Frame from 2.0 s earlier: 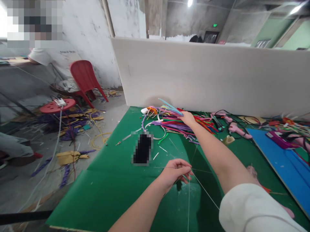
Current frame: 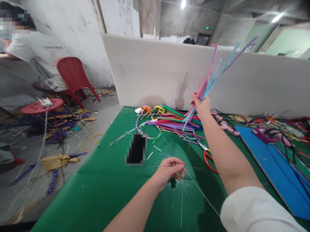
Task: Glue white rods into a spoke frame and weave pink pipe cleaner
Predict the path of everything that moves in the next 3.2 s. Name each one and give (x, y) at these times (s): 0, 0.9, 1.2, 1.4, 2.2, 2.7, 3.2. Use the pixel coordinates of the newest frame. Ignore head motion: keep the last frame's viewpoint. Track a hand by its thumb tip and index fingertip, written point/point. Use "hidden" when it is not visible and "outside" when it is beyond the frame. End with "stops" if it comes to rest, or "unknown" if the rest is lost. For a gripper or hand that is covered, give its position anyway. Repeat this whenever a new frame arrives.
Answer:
white rod spoke frame: (184, 168) (182, 180) (169, 180) (171, 170) (168, 163) (175, 163) (172, 163)
bunch of pastel pipe cleaners: (206, 89) (169, 124) (171, 132) stops
pink pipe cleaner: hidden hidden hidden hidden (189, 152) (195, 158) (194, 159)
left hand: (184, 166)/(183, 165) (185, 181)/(183, 178) (173, 178)/(170, 175) (173, 171)/(172, 167) (164, 166)/(170, 163) (169, 166)/(176, 164) (167, 164)/(170, 162)
right hand: (193, 94)/(194, 95) (169, 133)/(171, 129) (175, 144)/(174, 139) (178, 143)/(178, 142) (201, 155)/(197, 154) (211, 159)/(207, 159) (207, 158)/(203, 159)

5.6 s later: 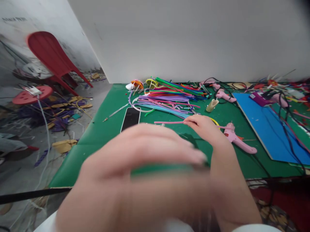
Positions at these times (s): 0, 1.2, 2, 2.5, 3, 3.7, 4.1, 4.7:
white rod spoke frame: hidden (167, 125) (160, 120) (164, 125) (167, 128) stops
pink pipe cleaner: (188, 123) (204, 110) (198, 113) (191, 122) (183, 121) (185, 126) stops
right hand: (186, 122)/(183, 124) (206, 113)/(200, 109) (200, 114)/(196, 116) (190, 123)/(184, 124) (182, 122)/(174, 121) (180, 127)/(174, 123) (180, 124)/(173, 125) (178, 124)/(172, 126)

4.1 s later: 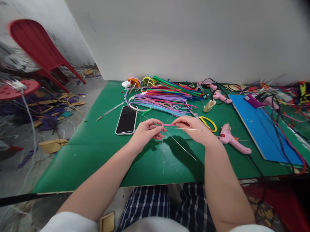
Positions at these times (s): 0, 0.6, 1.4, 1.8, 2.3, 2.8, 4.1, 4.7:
white rod spoke frame: (164, 128) (164, 128) (166, 132) (168, 134) (169, 134) (168, 133) (167, 130) (167, 130)
pink pipe cleaner: (182, 126) (182, 127) (191, 133) (194, 131) (195, 130) (195, 131) stops
left hand: (164, 127)/(163, 125) (165, 128)/(162, 126) (167, 132)/(163, 130) (167, 134)/(166, 130) (169, 134)/(167, 130) (169, 133)/(165, 129) (169, 131)/(165, 128) (168, 130)/(166, 126)
right hand: (179, 125)/(172, 126) (176, 124)/(170, 126) (170, 127)/(165, 130) (172, 127)/(169, 131) (171, 129)/(168, 132) (172, 128)/(167, 129) stops

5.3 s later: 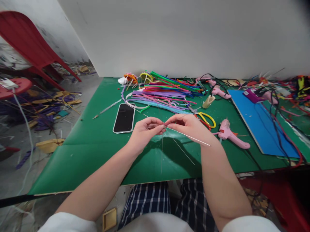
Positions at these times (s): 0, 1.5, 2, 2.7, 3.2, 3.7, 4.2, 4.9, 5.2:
white rod spoke frame: (165, 126) (166, 127) (165, 126) (166, 127) (152, 113) (154, 115) (158, 118) (177, 134) (176, 122)
pink pipe cleaner: (194, 129) (194, 129) (195, 128) (196, 128) (184, 120) (186, 121) (189, 125) (205, 138) (192, 125)
pink hot glue gun: (230, 135) (230, 135) (230, 135) (230, 135) (231, 135) (254, 135) (250, 137) (263, 145) (263, 145)
left hand: (165, 126)/(163, 125) (167, 128)/(165, 126) (166, 127)/(164, 125) (167, 126)/(165, 125) (152, 115)/(150, 111) (155, 116)/(152, 112) (159, 120)/(157, 116) (177, 136)/(177, 132) (179, 123)/(177, 121)
right hand: (169, 126)/(165, 126) (170, 125)/(166, 127) (170, 126)/(165, 127) (170, 126)/(166, 127) (233, 142)/(236, 135) (255, 140)/(253, 139) (247, 147)/(245, 141) (189, 138)/(179, 131) (189, 127)/(182, 125)

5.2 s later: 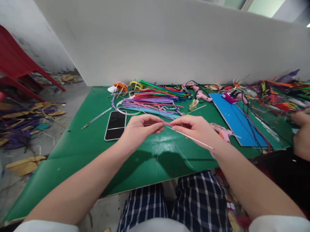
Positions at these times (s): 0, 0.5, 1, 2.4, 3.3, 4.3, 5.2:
white rod spoke frame: (163, 124) (166, 114) (165, 113) (173, 122) (175, 120) stops
pink pipe cleaner: (177, 125) (230, 124) (228, 138) (238, 132) (232, 139) (207, 154) (206, 156)
left hand: (165, 124)/(164, 123) (168, 114)/(166, 113) (169, 113)/(167, 112) (175, 122)/(175, 122) (175, 118)/(174, 117) stops
right hand: (174, 127)/(169, 126) (185, 120)/(184, 122) (181, 127)/(178, 130) (174, 106)/(197, 111) (179, 122)/(179, 125) (181, 121)/(175, 119) (176, 122)/(174, 117)

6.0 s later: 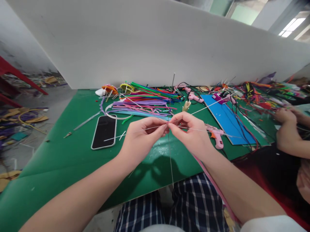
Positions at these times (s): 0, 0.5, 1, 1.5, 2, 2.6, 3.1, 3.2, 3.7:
white rod spoke frame: (168, 125) (170, 125) (173, 126) (172, 127) (172, 127) (168, 126) (163, 123) (162, 123) (151, 124)
pink pipe cleaner: (201, 164) (203, 165) (208, 164) (208, 166) (206, 166) (208, 163) (207, 174) (207, 177) (166, 182)
left hand: (169, 126)/(170, 125) (171, 126)/(170, 123) (173, 128)/(172, 126) (172, 127)/(171, 127) (173, 127)/(171, 124) (170, 126)/(169, 126) (165, 124)/(164, 123) (164, 123)/(163, 123) (153, 123)/(152, 123)
right hand: (171, 125)/(170, 124) (172, 131)/(172, 126) (178, 127)/(173, 125) (179, 128)/(172, 129) (176, 128)/(171, 127) (176, 133)/(172, 134) (178, 138)/(171, 133) (178, 137)/(171, 131) (152, 140)/(145, 139)

